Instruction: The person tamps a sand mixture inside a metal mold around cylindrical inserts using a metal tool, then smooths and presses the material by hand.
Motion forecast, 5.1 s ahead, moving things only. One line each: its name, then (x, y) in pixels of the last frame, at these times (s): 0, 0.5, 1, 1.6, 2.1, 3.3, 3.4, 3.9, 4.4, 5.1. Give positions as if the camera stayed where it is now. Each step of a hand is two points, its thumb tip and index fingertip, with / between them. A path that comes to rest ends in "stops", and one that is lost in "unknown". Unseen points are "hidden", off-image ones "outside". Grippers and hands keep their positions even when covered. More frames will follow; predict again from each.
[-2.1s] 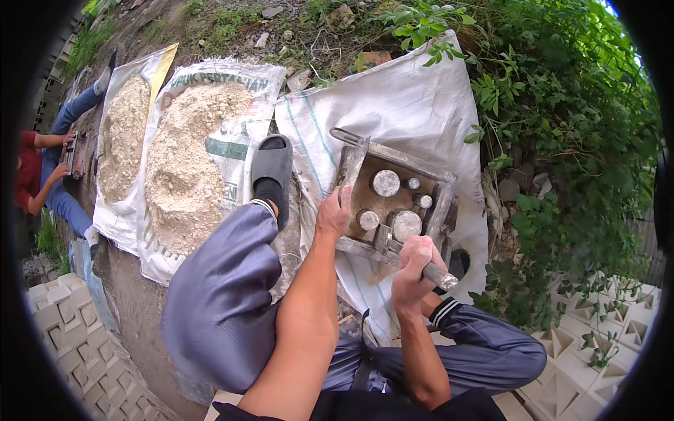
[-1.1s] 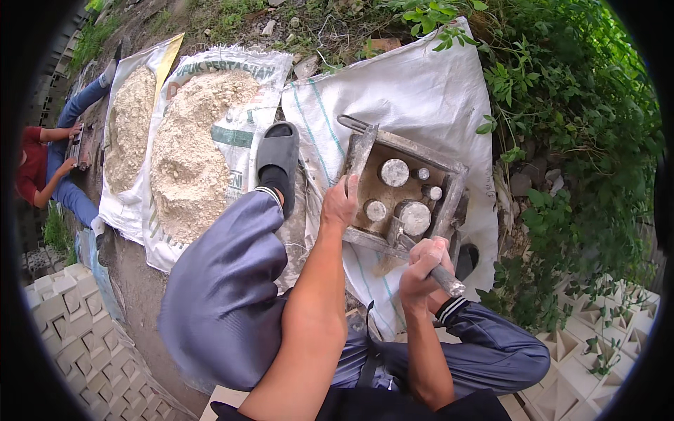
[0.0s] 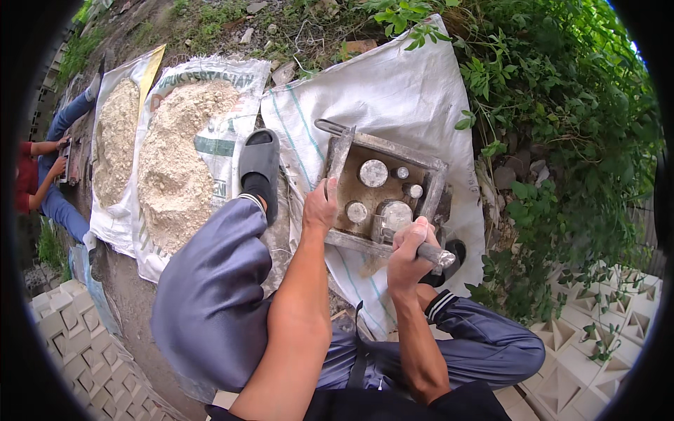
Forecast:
metal tamping rod: (415, 245) (400, 251) (429, 256) (390, 263) (386, 267) (389, 264) (391, 259) (421, 282) (424, 279) (417, 279)
right hand: (420, 225)/(401, 246) (409, 233)/(395, 253) (432, 234)/(420, 259) (390, 246)/(386, 265) (383, 262)/(383, 274) (383, 252)/(382, 266) (389, 254)/(388, 270) (420, 275)/(416, 288) (420, 273)/(423, 283) (405, 275)/(408, 284)

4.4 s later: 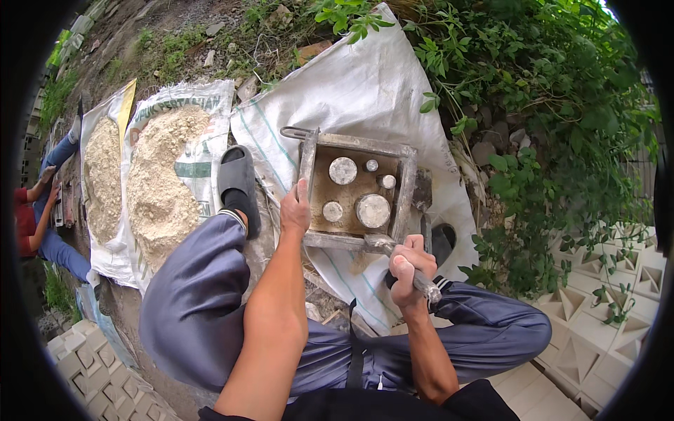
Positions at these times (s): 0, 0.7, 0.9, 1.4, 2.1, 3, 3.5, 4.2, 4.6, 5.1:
metal tamping rod: (405, 267) (398, 269) (400, 277) (404, 261) (454, 168) (459, 172) (432, 172) (432, 168) (407, 149) (442, 204)
left hand: (305, 178)/(306, 184) (307, 178)/(308, 184) (306, 179)/(306, 185) (306, 177)/(305, 182) (307, 178)/(308, 184) (306, 177)/(308, 181) (308, 177)/(309, 183) (306, 180)/(305, 184) (303, 177)/(303, 183) (350, 199)/(321, 173)
right hand: (400, 262)/(405, 272) (385, 266)/(391, 275) (391, 270)/(397, 279) (400, 252)/(404, 263) (459, 135)/(459, 164) (467, 137)/(463, 175) (423, 145)/(418, 170) (423, 133)/(419, 153) (401, 129)/(403, 148) (454, 174)/(432, 192)

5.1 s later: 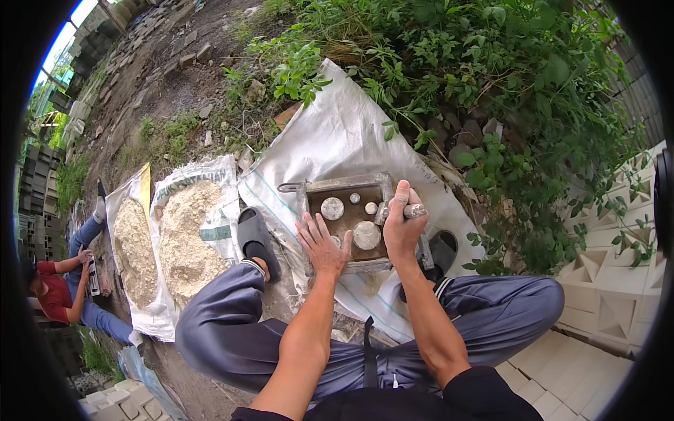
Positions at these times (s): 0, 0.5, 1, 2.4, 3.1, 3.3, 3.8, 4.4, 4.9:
metal tamping rod: (400, 213) (374, 181) (384, 186) (402, 212) (389, 227) (386, 234) (360, 223) (360, 219) (362, 226)
left hand: (343, 232)/(313, 217) (353, 241)/(322, 222) (355, 242)/(321, 219) (355, 241)/(322, 217) (357, 242)/(323, 219) (354, 243)/(321, 220) (354, 240)/(321, 217) (353, 241)/(322, 220) (344, 249)/(332, 236)
right hand: (401, 185)/(390, 206) (355, 170)/(371, 190) (373, 163)/(379, 184) (412, 187)/(412, 218) (390, 220)/(393, 234) (388, 229)/(387, 241) (360, 217)/(359, 228) (353, 218)/(360, 227) (355, 222)/(364, 230)

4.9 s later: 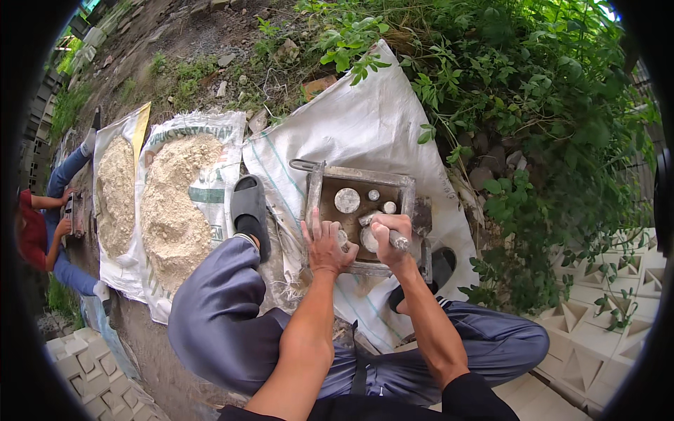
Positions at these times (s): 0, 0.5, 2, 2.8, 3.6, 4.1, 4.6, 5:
metal tamping rod: (385, 230) (374, 238) (389, 214) (498, 245) (411, 218) (423, 242) (441, 259) (425, 245)
left hand: (349, 244)/(339, 227) (350, 244)/(338, 227) (350, 238)/(341, 231) (338, 219)/(331, 208) (405, 235)/(403, 224) (349, 248)/(369, 209) (349, 275)/(351, 229) (350, 270)/(345, 222)
right hand: (380, 224)/(385, 235) (360, 234)/(371, 242) (387, 203)/(387, 220) (486, 231)/(484, 248) (406, 220)/(413, 204) (416, 241)/(428, 227) (427, 253)/(432, 255) (422, 228)/(425, 231)

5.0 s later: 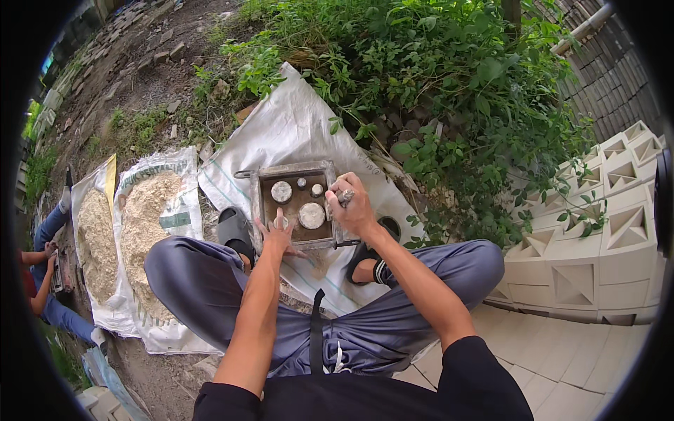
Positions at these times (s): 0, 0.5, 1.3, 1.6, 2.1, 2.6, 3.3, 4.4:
metal tamping rod: (339, 201) (339, 206) (347, 207) (338, 197) (348, 181) (339, 168) (347, 193) (351, 229)
left hand: (305, 258)/(291, 219) (291, 228)/(278, 199) (309, 247)/(279, 211) unknown
right hand: (330, 187)/(337, 190) (324, 187)/(333, 206) (338, 186)/(341, 207) (330, 177)/(338, 197) (338, 157)/(341, 181) (328, 150)/(333, 167) (343, 176)/(345, 196) (339, 218)/(343, 229)

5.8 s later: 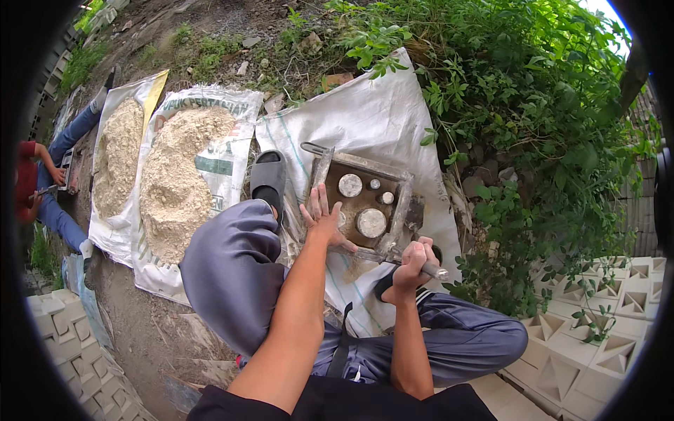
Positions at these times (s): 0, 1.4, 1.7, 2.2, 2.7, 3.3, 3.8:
metal tamping rod: (408, 262) (410, 257) (406, 256) (421, 256) (413, 225) (415, 224) (407, 265)
right hand: (417, 245)/(409, 259) (404, 243)/(402, 255) (395, 240)/(395, 248) (413, 240)/(411, 252) (408, 212)/(408, 226) (412, 211)/(412, 226) (397, 252)/(395, 260)

